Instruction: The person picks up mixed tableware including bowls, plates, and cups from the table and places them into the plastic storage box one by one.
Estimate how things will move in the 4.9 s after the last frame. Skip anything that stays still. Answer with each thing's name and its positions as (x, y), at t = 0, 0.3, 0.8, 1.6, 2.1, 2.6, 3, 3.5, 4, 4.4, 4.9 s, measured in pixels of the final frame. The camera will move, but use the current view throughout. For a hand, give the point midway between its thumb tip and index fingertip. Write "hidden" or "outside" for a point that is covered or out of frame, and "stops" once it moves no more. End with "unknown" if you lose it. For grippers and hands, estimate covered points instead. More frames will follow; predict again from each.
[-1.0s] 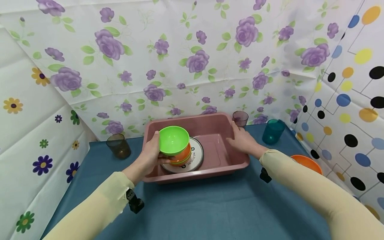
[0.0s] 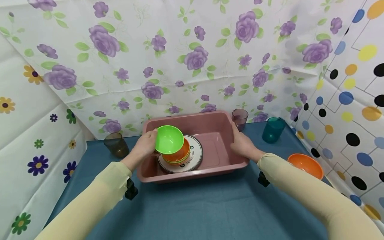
green plastic bowl: (169, 140) (171, 142) (172, 143) (174, 147) stops
left hand: (157, 131) (160, 132) (160, 134) (163, 139) (163, 139) (160, 132) (143, 130) (145, 137) stops
right hand: (229, 132) (229, 132) (229, 132) (229, 132) (229, 132) (229, 131) (230, 131) (230, 132) (229, 131) (230, 129) (264, 130)

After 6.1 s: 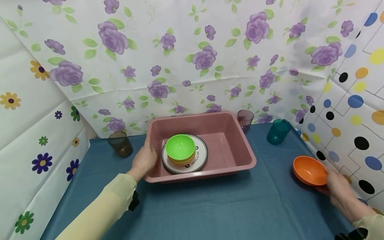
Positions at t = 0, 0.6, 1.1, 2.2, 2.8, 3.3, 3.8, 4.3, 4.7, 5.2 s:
orange plastic bowl: (310, 171) (311, 172) (308, 170) (296, 151) (271, 132) (233, 131) (207, 131) (200, 132) stops
left hand: (150, 138) (150, 138) (150, 138) (150, 139) (150, 139) (150, 138) (150, 138) (151, 136) (158, 126) (184, 126)
right hand: (321, 166) (322, 170) (319, 171) (299, 144) (275, 126) (238, 123) (211, 122) (203, 122) stops

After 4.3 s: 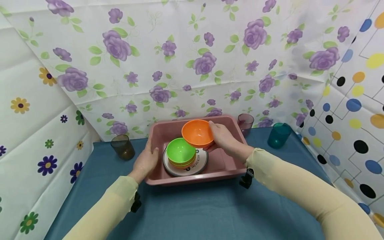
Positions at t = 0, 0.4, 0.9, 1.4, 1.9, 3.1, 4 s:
orange plastic bowl: (198, 134) (198, 134) (196, 135) (193, 137) (187, 136) (179, 137) (176, 141)
left hand: (152, 139) (159, 129) (184, 129) (182, 131) (176, 131) (167, 130) (164, 132)
right hand: (203, 125) (203, 124) (201, 126) (197, 128) (211, 124) (236, 136) (236, 136)

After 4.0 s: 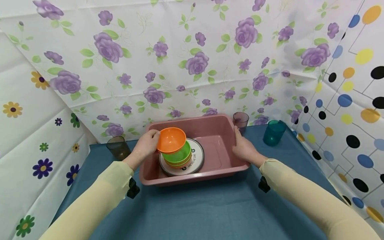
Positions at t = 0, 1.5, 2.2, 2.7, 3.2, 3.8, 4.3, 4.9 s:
orange plastic bowl: (171, 141) (175, 148) stops
left hand: (159, 132) (164, 142) (164, 142) (162, 138) (148, 133) (115, 133) (111, 142) (117, 149)

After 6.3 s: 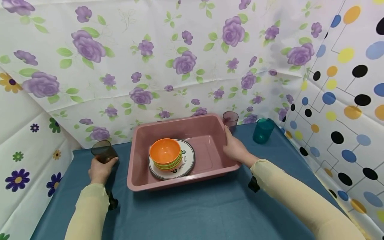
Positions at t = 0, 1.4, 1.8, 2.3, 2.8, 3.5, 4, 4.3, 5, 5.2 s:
brown translucent cup: (105, 152) (126, 131) (161, 127) (179, 130) (180, 130) (185, 132) (186, 135) (193, 136) (196, 135) (196, 133)
left hand: (107, 156) (130, 135) (164, 134) (180, 137) (182, 137) (186, 139) (183, 140) (154, 130) (135, 145) (137, 144)
right hand: (221, 134) (222, 135) (222, 135) (221, 134) (206, 124) (185, 129) (185, 132) (190, 132) (194, 132) (195, 129)

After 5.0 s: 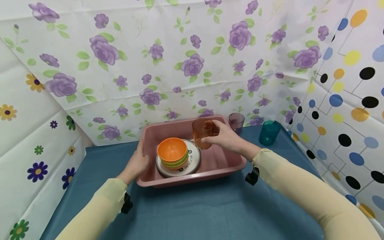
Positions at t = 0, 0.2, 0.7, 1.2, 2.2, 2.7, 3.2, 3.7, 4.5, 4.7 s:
brown translucent cup: (203, 134) (203, 132) (200, 125) (200, 130) (203, 133) stops
right hand: (201, 131) (201, 129) (198, 124) (197, 129) (200, 134) (201, 131) (200, 120) (209, 126) (264, 123) (273, 123)

